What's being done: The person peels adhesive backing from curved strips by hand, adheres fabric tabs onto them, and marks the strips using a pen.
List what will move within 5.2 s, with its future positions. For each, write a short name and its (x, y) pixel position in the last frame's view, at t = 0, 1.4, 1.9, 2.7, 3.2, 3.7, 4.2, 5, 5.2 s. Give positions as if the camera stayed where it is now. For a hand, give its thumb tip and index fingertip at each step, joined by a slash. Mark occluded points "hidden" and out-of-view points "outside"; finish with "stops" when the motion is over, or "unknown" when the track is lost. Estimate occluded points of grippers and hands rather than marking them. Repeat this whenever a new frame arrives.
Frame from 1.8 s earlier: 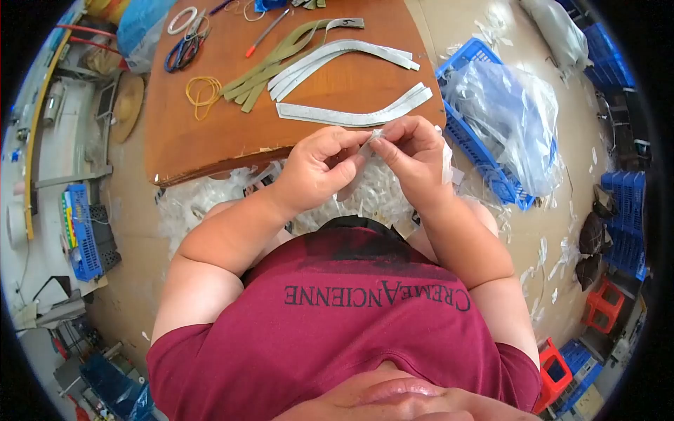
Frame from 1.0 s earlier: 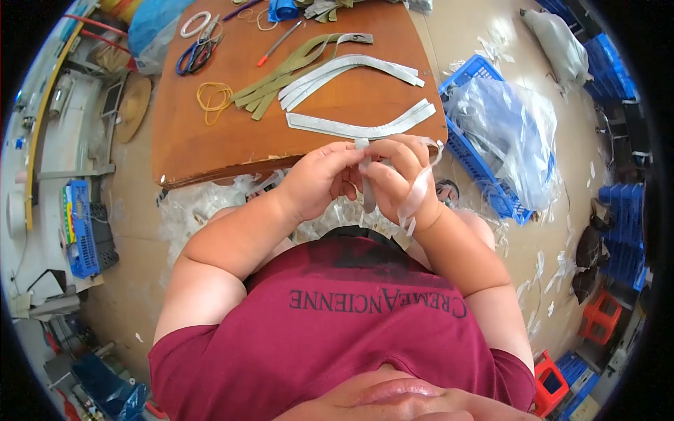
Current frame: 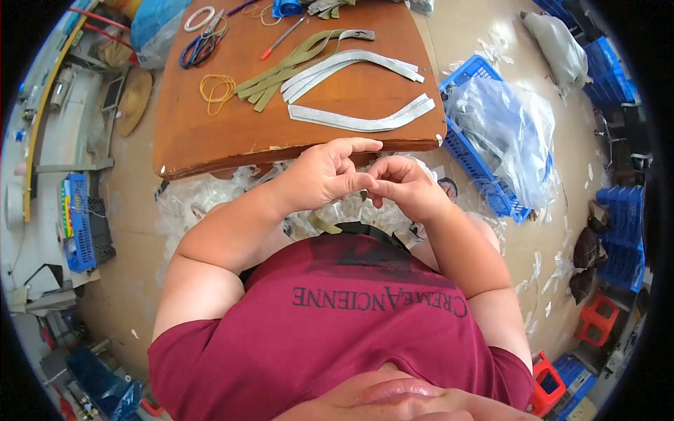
curved grey and olive strip: (326, 224) (366, 162) (369, 121) (369, 122) (366, 123) hidden hidden hidden hidden
white adhesive backing paper: (425, 168) (432, 143) (472, 140) (461, 122) (484, 144) (474, 188) hidden hidden hidden
left hand: (371, 181)/(376, 153) (343, 163)/(341, 162) (315, 115)/(314, 114) (316, 114)/(308, 105) (290, 95)/(281, 93) (291, 109)/(286, 106) stops
right hand: (374, 182)/(367, 182) (390, 124)/(371, 135) (419, 115)/(420, 117) (424, 109)/(438, 95) (442, 118)/(441, 120) (545, 174)/(530, 153) (495, 226)/(478, 228) (453, 211)/(443, 209) (454, 212)/(453, 203)

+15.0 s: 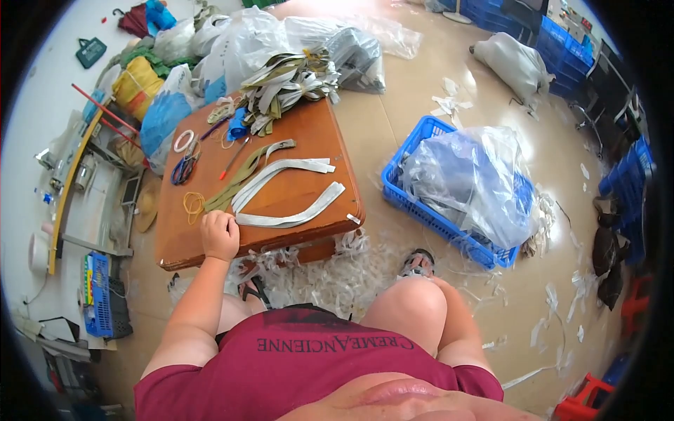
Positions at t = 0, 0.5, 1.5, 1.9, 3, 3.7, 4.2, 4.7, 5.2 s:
bunch of olive curved strips: (242, 174) (242, 174) (242, 174) (242, 174) (260, 164) (124, 229) (168, 302) (284, 282) (290, 257)
left hand: (232, 220)/(231, 221) (232, 221)/(231, 221) (232, 219)/(231, 220) (218, 198)/(217, 197) (280, 154)/(277, 146) (99, 181)/(100, 174) (165, 262)/(168, 244) (282, 295)/(282, 273) (282, 275)/(290, 246)
right hand: (416, 281)/(415, 282) (416, 281)/(414, 282) (416, 284)/(414, 282) (421, 280)/(418, 279) (412, 280)/(409, 281) (424, 280)/(419, 283) (447, 281)/(445, 275) (268, 291)/(271, 284) (291, 260)/(279, 251)

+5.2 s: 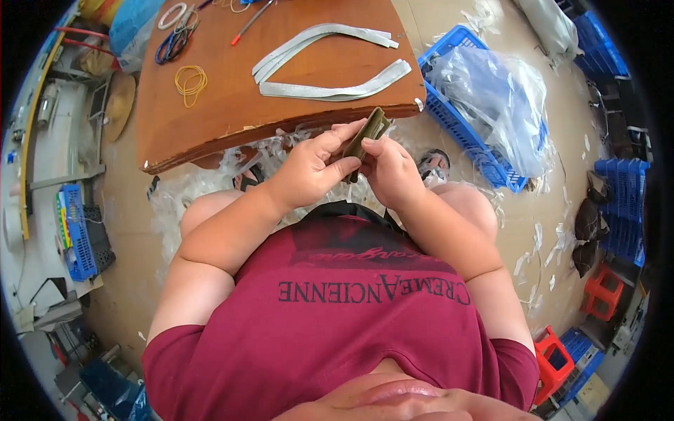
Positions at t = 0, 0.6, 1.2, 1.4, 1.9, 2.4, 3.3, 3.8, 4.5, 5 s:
bunch of olive curved strips: (363, 139) (368, 163) (389, 150) (394, 144) (389, 146) (382, 147) (378, 152) (377, 149) (382, 146) (442, 126)
curved grey and olive strip: hidden (349, 129) (350, 140) (358, 149) (358, 148) (358, 153) (354, 151) (354, 154) (350, 154) (389, 148)
white adhesive backing paper: hidden hidden hidden hidden hidden hidden hidden hidden (347, 151) (342, 176)
left hand: (353, 162)/(364, 124) (326, 147)/(340, 124) (334, 153)/(338, 142) (345, 162)/(349, 151) (344, 150)/(349, 139) (347, 156)/(351, 149) (342, 159)/(343, 155) (345, 159)/(343, 155) (341, 155)/(340, 152) (325, 183)/(326, 187)
right hand: (365, 143)/(340, 131) (385, 126)/(361, 135) (374, 147)/(373, 150) (374, 148)/(373, 147) (365, 153)/(361, 150) (360, 160)/(357, 158) (356, 161)/(356, 164) (355, 160)/(357, 162) (353, 162)/(358, 157) (421, 124)/(425, 130)

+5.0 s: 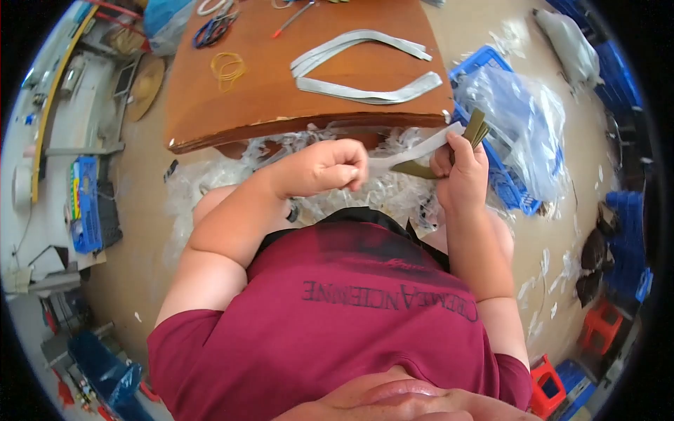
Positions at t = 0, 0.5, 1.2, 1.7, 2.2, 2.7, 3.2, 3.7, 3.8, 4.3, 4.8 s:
bunch of olive curved strips: (470, 135) (513, 160) (456, 146) (360, 120) (381, 130) (401, 155) (399, 164) (412, 142) (410, 145) stops
curved grey and olive strip: (419, 151) (475, 161) (360, 161) (229, 131) (226, 108) stops
curved grey and olive strip: hidden hidden hidden hidden hidden hidden (388, 138) (369, 150) (377, 152) stops
left hand: (356, 176)/(357, 180) (283, 200)/(285, 191) (286, 163)/(286, 158) (191, 109)/(183, 114) (193, 96)/(186, 93) (274, 113)/(271, 97) (383, 145)/(391, 129) (371, 127)/(382, 124) (376, 132)/(386, 131) stops
right hand: (450, 132)/(453, 137) (494, 153)/(496, 156) (434, 144)/(435, 145) (345, 119)/(341, 117) (369, 138)/(361, 130) (414, 148)/(377, 143) (402, 155)/(385, 159) (395, 148)/(387, 150) (389, 150)/(382, 149) (384, 156)/(380, 153) (382, 155)/(381, 154)

